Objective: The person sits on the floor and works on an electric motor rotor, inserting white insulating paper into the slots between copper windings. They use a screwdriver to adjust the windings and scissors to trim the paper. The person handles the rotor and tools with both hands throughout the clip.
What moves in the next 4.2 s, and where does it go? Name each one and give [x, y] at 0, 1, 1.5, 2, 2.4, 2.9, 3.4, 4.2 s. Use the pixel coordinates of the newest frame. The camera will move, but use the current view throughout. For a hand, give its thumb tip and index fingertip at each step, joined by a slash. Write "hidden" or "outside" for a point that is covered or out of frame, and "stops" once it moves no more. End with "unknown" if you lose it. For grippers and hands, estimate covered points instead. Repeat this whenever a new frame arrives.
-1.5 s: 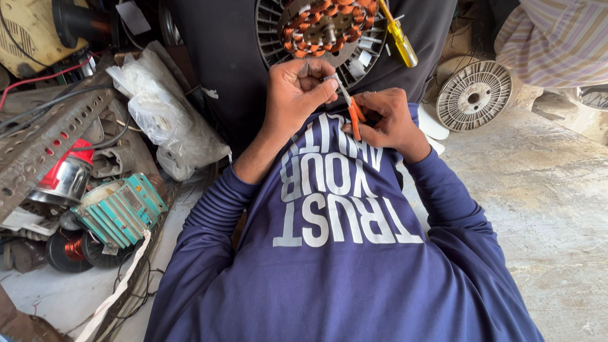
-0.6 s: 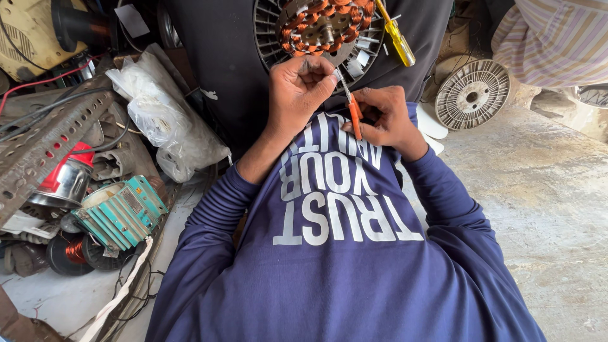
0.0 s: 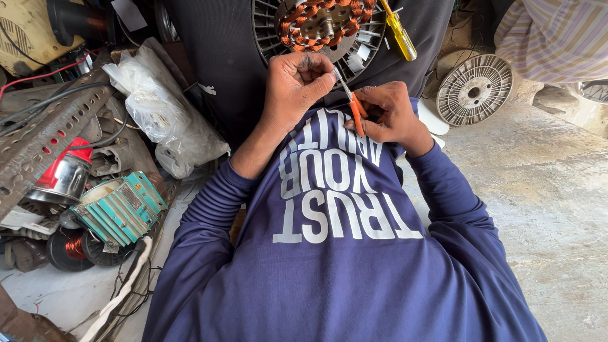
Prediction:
motor rotor with copper windings: [325, 16] [325, 16] [325, 16] [325, 16] [325, 16] [325, 16] [325, 16] [319, 1]
orange-handled scissors: [354, 104] [375, 70] [360, 59] stops
white insulating paper piece: [335, 74] [318, 82] [353, 92] [352, 92] [351, 90] [351, 88] [354, 90] [368, 18]
left hand: [334, 75]/[332, 73] [315, 85]/[314, 76] [346, 89]/[345, 84] [348, 94]/[345, 86] [344, 90]/[340, 78] [350, 84]/[346, 84] [353, 87]/[348, 87] [326, 20]/outside
right hand: [338, 126]/[344, 99] [371, 94]/[390, 88] [360, 94]/[358, 90] [358, 91]/[358, 90] [349, 91]/[355, 85] [357, 88]/[359, 80] [362, 94]/[361, 88] [368, 18]/[378, 21]

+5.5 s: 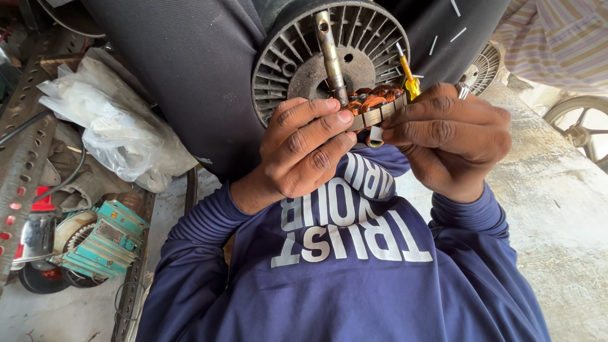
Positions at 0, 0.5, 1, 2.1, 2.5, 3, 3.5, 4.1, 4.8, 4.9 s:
white insulating paper piece: [377, 134] [375, 134] [399, 137] [373, 130] [371, 129] [380, 125] [371, 131] [367, 125] [362, 127] [362, 127]
left hand: [350, 136]/[354, 135] [355, 138]/[359, 130] [378, 126]/[356, 100] [364, 136]/[355, 131] [361, 140]/[368, 131] [352, 141]/[355, 135] [360, 134]/[363, 128] [358, 139]/[364, 129] [347, 136]/[350, 123] [349, 128]/[346, 94]
right hand: [390, 126]/[391, 127] [385, 125]/[388, 129] [409, 129]/[417, 130] [382, 127]/[388, 127] [375, 126]/[382, 121] [388, 119]/[395, 119] [373, 129]/[382, 130] [370, 122]/[380, 120] [373, 117]/[372, 117] [366, 125]/[369, 121]

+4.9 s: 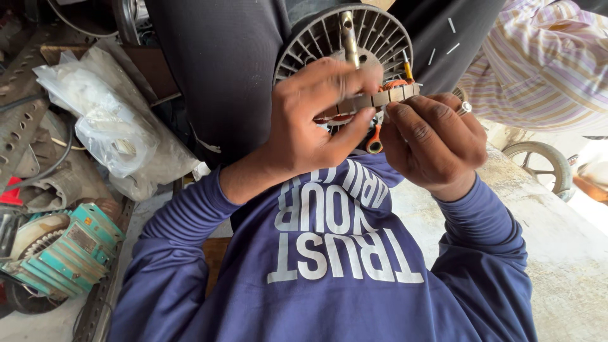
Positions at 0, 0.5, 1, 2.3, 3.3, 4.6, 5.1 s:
motor rotor with copper windings: [362, 102] [364, 99] [364, 98] [365, 94] [389, 88] stops
white insulating paper piece: [383, 107] [380, 108] [387, 107] [380, 95] hidden hidden hidden
left hand: [375, 105]/[383, 64] [369, 103]/[382, 42] [383, 124]/[378, 57] [368, 120]/[367, 86] [341, 152]/[337, 143] [397, 171]/[391, 168] [399, 172]/[391, 169]
right hand: [387, 105]/[393, 99] [384, 113]/[396, 109] [398, 126]/[410, 113] [391, 118]/[401, 100] [347, 134]/[348, 123] [400, 168]/[393, 159] [390, 184]/[394, 162]

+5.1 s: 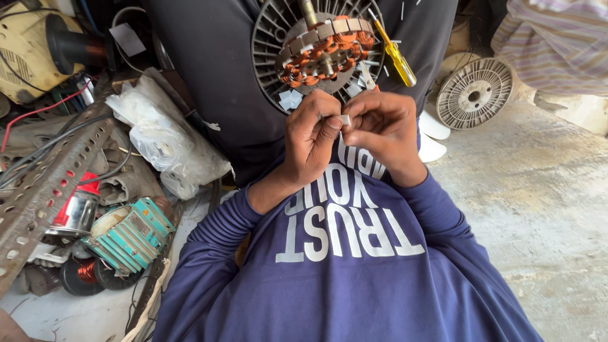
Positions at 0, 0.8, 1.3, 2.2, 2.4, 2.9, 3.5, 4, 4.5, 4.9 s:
white insulating paper piece: [344, 120] [347, 120] [342, 120] [349, 117] [344, 103] [367, 57] [344, 54] [336, 55] [331, 51] [322, 40]
left hand: [342, 115]/[342, 118] [344, 120]/[338, 115] [341, 119]/[339, 121] [348, 116]/[343, 114] [344, 101]/[339, 101] [335, 66]/[322, 55] [335, 71]/[332, 61] [339, 73]/[332, 58] [329, 71]/[335, 61] [314, 57]/outside
right hand: [348, 134]/[350, 115] [348, 119]/[359, 106] [348, 123]/[351, 117] [355, 117]/[355, 113] [348, 104]/[349, 99] [374, 51]/[381, 60] [358, 51]/[353, 50] [344, 58]/[343, 46] [336, 53]/[337, 48] [337, 62]/[342, 55]

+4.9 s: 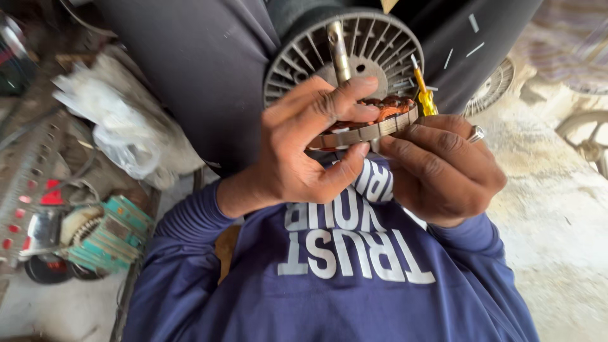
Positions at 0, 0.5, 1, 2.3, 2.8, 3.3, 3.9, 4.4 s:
motor rotor with copper windings: [361, 128] [351, 114] [347, 91] [375, 119] stops
white insulating paper piece: [378, 132] [370, 122] [368, 110] hidden hidden hidden hidden hidden
white insulating paper piece: hidden hidden hidden [368, 176] [379, 204] [375, 207] [379, 202] [377, 197]
left hand: [360, 140]/[365, 78] [367, 150]/[322, 98] [361, 129]/[341, 83] [368, 189]/[360, 182] [385, 215]/[375, 209] [379, 215]/[371, 211] [377, 213]/[369, 203] [376, 202]/[372, 204]
right hand: [384, 140]/[393, 139] [386, 162]/[397, 139] [377, 135]/[396, 122] [375, 175]/[377, 168] [391, 196]/[382, 189] [379, 202]/[374, 198] [387, 203]/[390, 195] [383, 194]/[381, 181]

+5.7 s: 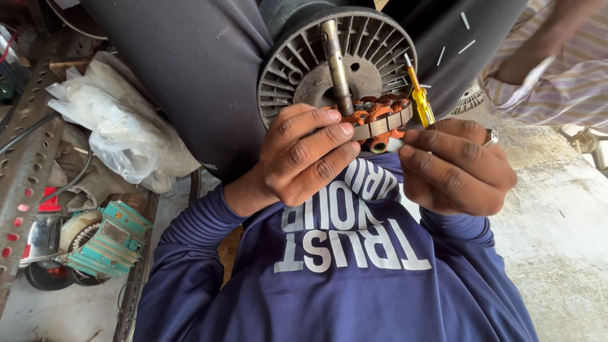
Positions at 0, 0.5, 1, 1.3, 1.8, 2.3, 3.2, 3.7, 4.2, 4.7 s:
motor rotor with copper windings: [353, 126] [356, 126] [357, 127] [356, 125] [355, 126] [355, 124] [348, 135] [343, 126] [343, 116] [378, 124]
white insulating paper piece: [395, 144] [398, 141] [389, 144] [385, 146] [376, 143] [374, 141] [364, 141] [357, 141] [366, 134] hidden
left hand: [355, 149]/[360, 143] [360, 150]/[362, 147] [360, 148]/[364, 145] [359, 147]/[364, 145] [363, 150]/[371, 140] [359, 149]/[368, 140] [350, 150]/[350, 87] [357, 162]/[322, 120] [356, 155]/[352, 138] [378, 149]/[368, 95]
right hand: [407, 138]/[407, 146] [405, 134]/[410, 140] [402, 141]/[406, 142] [399, 143]/[398, 147] [381, 143]/[388, 142] [379, 138]/[380, 139] [368, 141]/[377, 142] [379, 169]/[394, 158] [378, 152]/[398, 145] [350, 163]/[350, 153]

